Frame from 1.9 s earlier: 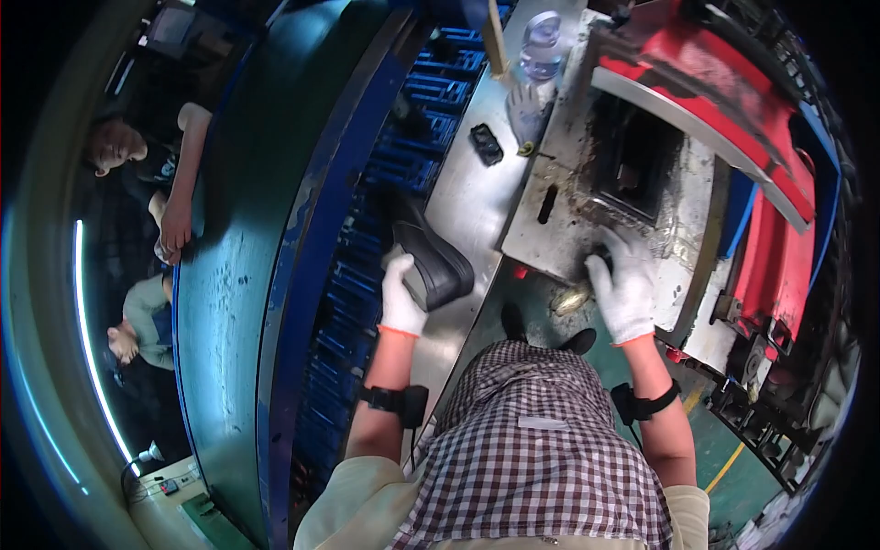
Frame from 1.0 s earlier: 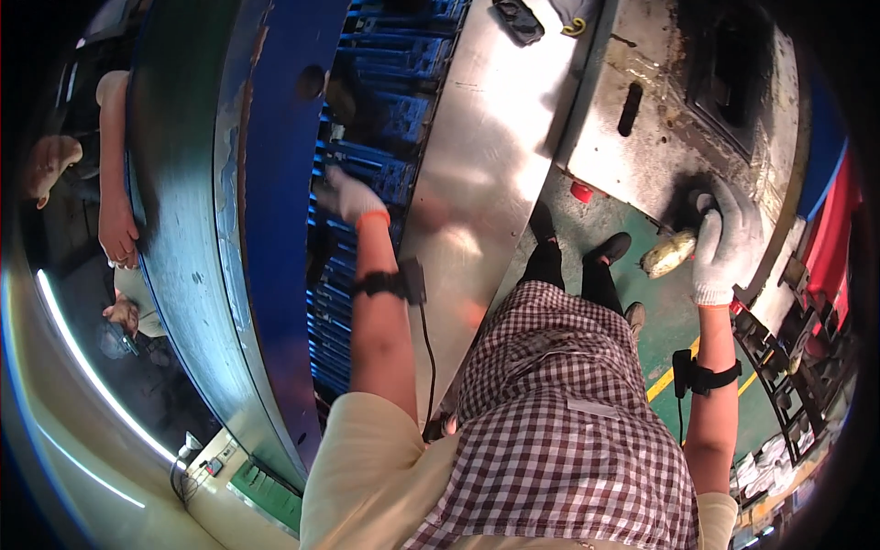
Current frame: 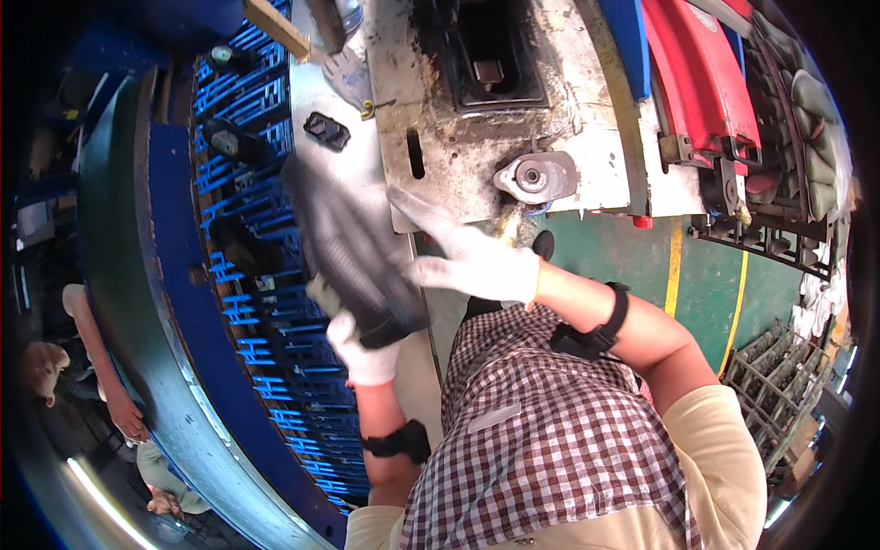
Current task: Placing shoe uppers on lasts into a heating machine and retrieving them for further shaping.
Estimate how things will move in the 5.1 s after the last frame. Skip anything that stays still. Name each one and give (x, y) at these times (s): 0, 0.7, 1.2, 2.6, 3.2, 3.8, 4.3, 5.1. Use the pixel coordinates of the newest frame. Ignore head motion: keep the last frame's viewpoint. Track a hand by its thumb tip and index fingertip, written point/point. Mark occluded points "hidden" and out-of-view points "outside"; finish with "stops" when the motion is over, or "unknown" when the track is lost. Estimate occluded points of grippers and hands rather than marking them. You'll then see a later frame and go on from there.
black shoe on last: (351, 254) (475, 35) hidden hidden hidden hidden hidden hidden
red machine lid with grey label: hidden outside outside (498, 12) stops
metal latch with brass handle: (733, 192) (733, 192) (733, 192) (713, 183) (706, 181) stops
right hand: (410, 276)/(397, 193) (448, 56)/(470, 12) (566, 205)/(562, 209) (720, 189)/(722, 192) (718, 177)/(715, 182) stops

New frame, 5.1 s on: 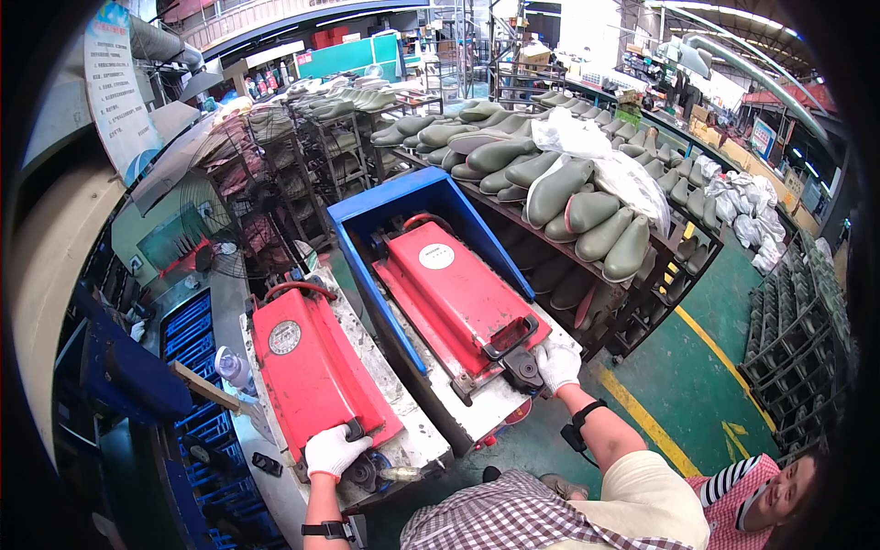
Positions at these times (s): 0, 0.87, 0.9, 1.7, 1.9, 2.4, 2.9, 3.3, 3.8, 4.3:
black shoe on last: hidden hidden hidden hidden (472, 330) (454, 325) (305, 516) outside (231, 508) hidden
red machine lid with white label: (455, 293) (455, 293) (455, 293) (462, 276) (488, 249) (460, 196) stops
metal latch with brass handle: (364, 470) (364, 470) (364, 470) (364, 470) (364, 470) (364, 470) (364, 470) (381, 465) (381, 468) (371, 473)
metal latch with brass handle: (523, 368) (526, 372) (526, 373) (504, 380) (508, 378) (520, 375) (530, 372) stops
left hand: (372, 442)/(353, 440) (356, 415)/(348, 409) (375, 408)/(367, 399) (499, 325)/(513, 313) (486, 259)/(498, 237) (376, 337)/(353, 313) (321, 542)/(315, 523) outside (253, 527)/(235, 530) (375, 437)/(358, 438)
right hand: (539, 349)/(544, 350) (546, 353)/(549, 347) (548, 351)/(551, 348) (506, 390)/(503, 379) (471, 344)/(480, 307) (472, 327)/(461, 319) (373, 495)/(346, 478) (404, 471)/(380, 456) (402, 474)/(386, 457) (384, 478)/(390, 467)

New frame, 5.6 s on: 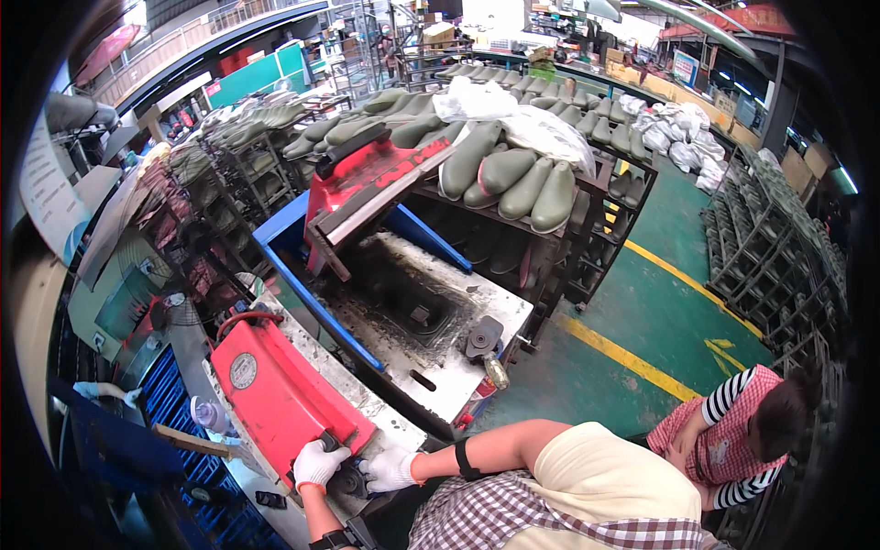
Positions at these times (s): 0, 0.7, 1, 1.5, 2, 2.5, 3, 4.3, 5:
metal latch with brass handle: (349, 480) (357, 483) (359, 479) (357, 479) (356, 479) (357, 477) (357, 476) (355, 476) (372, 471)
left hand: (348, 452)/(339, 456) (352, 453)/(339, 457) (353, 451)/(340, 454) (353, 450)/(339, 455) (354, 450)/(340, 453) (355, 451)/(342, 453) (354, 450)/(341, 452) (354, 449)/(341, 452) (371, 433)/(347, 442)
right hand: (373, 486)/(371, 472) (374, 487)/(377, 474) (376, 483)/(378, 470) (374, 483)/(376, 471) (371, 483)/(370, 472) (373, 484)/(372, 475) (373, 483)/(373, 473) (373, 484)/(373, 473) (384, 481)/(398, 485)

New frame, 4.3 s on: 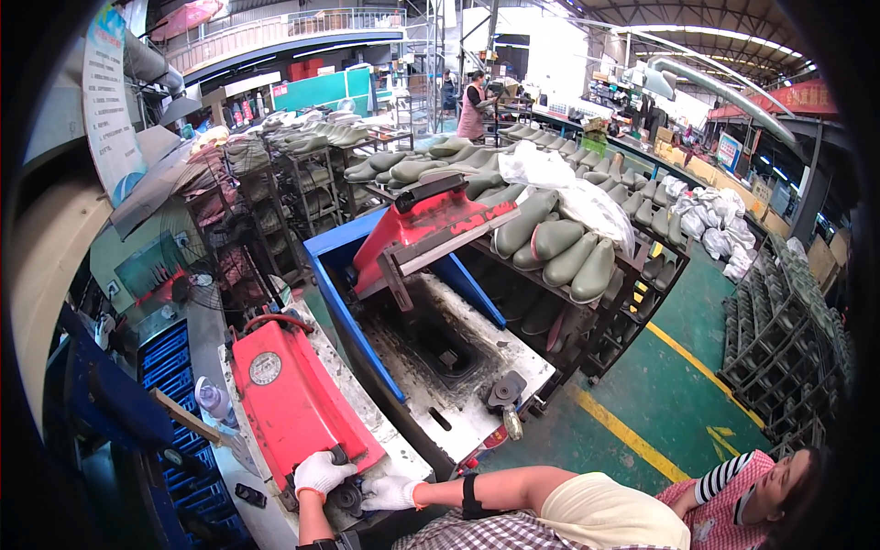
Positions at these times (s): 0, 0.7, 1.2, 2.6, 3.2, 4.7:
black shoe on last: hidden hidden hidden outside (425, 326) hidden
red machine lid with white label: (433, 230) (433, 230) (433, 230) (433, 230) (433, 230) (433, 326)
metal latch with brass handle: (346, 496) (368, 494) (387, 499) (354, 493) stops
left hand: (355, 470)/(340, 471) (379, 458)/(349, 462) (346, 471)/(335, 465) outside (353, 282)/(320, 254) (468, 396)/(477, 374)
right hand: (364, 507)/(365, 497) (377, 506)/(388, 513) (382, 511)/(393, 513) (370, 521)/(345, 478) (434, 349)/(435, 315) (545, 390)/(542, 394)

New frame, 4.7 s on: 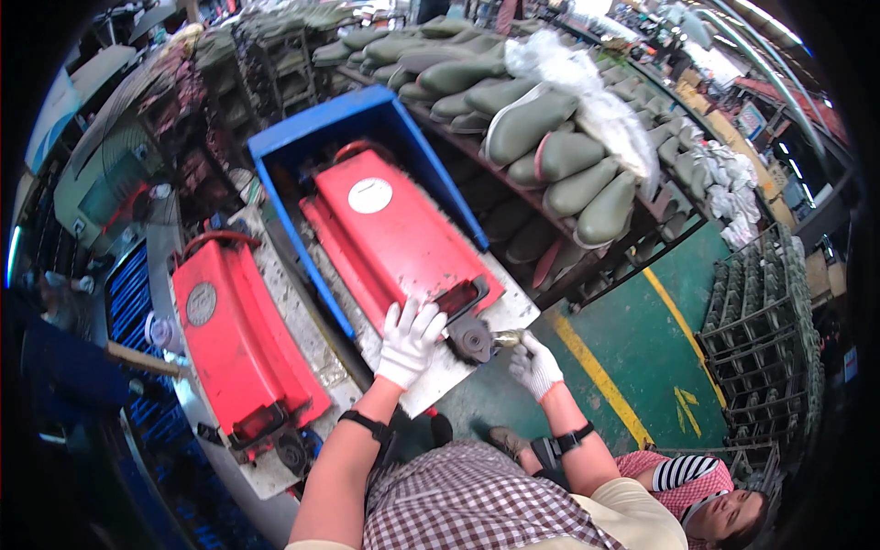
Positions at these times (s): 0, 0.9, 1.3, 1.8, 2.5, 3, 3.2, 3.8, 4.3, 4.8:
black shoe on last: hidden hidden hidden (232, 366) (198, 517) (226, 536) (219, 537) (204, 528) stops
red machine lid with grey label: (241, 341) (241, 341) (232, 345) (175, 277) hidden hidden hidden hidden (128, 319) (128, 319)
metal latch with brass handle: (291, 451) (309, 455) (305, 446) (306, 455) stops
left hand: (430, 336)/(442, 315) (299, 416)/(281, 422) (279, 416)/(262, 418) (144, 364)/(108, 328) (223, 528)/(229, 495) (220, 533)/(225, 530) (221, 533)/(224, 547) (313, 517)/(291, 510) (296, 475)/(263, 455) (322, 475)/(301, 458)
right hand: (523, 334)/(519, 339) (319, 479)/(340, 484) (310, 486)/(326, 488) (251, 378)/(264, 332) (259, 513)/(239, 482) (284, 444)/(277, 433) (283, 445)/(277, 435) (280, 446)/(286, 438) (272, 452)/(281, 450) (275, 449)/(282, 445)

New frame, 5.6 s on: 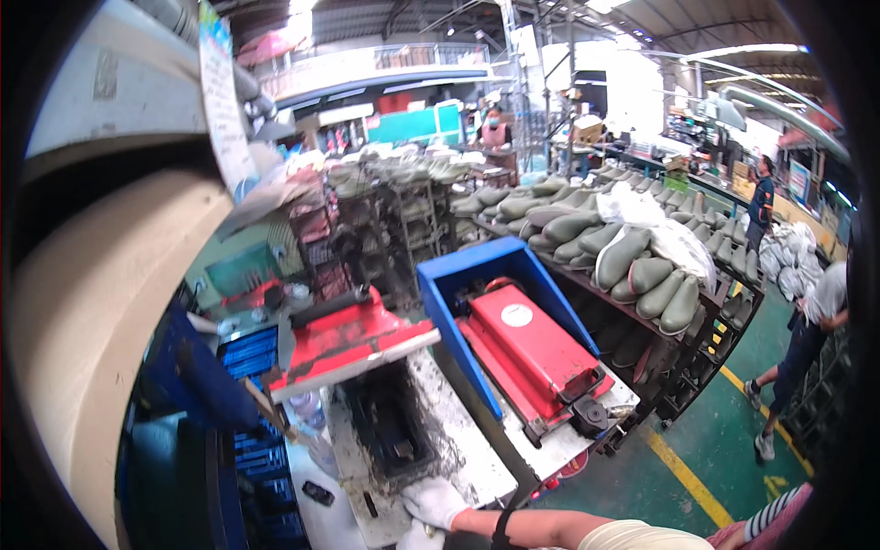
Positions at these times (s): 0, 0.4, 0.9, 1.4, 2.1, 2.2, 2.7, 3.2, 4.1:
black shoe on last: hidden hidden hidden hidden (343, 489) (371, 423) (379, 410) hidden hidden
red machine lid with grey label: (351, 341) (351, 341) (351, 341) (351, 341) (351, 341) (351, 341) (347, 359) (383, 399) (378, 417)
left hand: (441, 529)/(427, 514) outside outside unknown
right hand: (406, 500)/(414, 499) (404, 498)/(414, 497) (412, 489)/(415, 486) (410, 491)/(411, 485) (357, 507)/(359, 471) (368, 447)/(377, 410) (376, 442)/(384, 408) (490, 502)/(488, 500) (524, 467)/(519, 461)

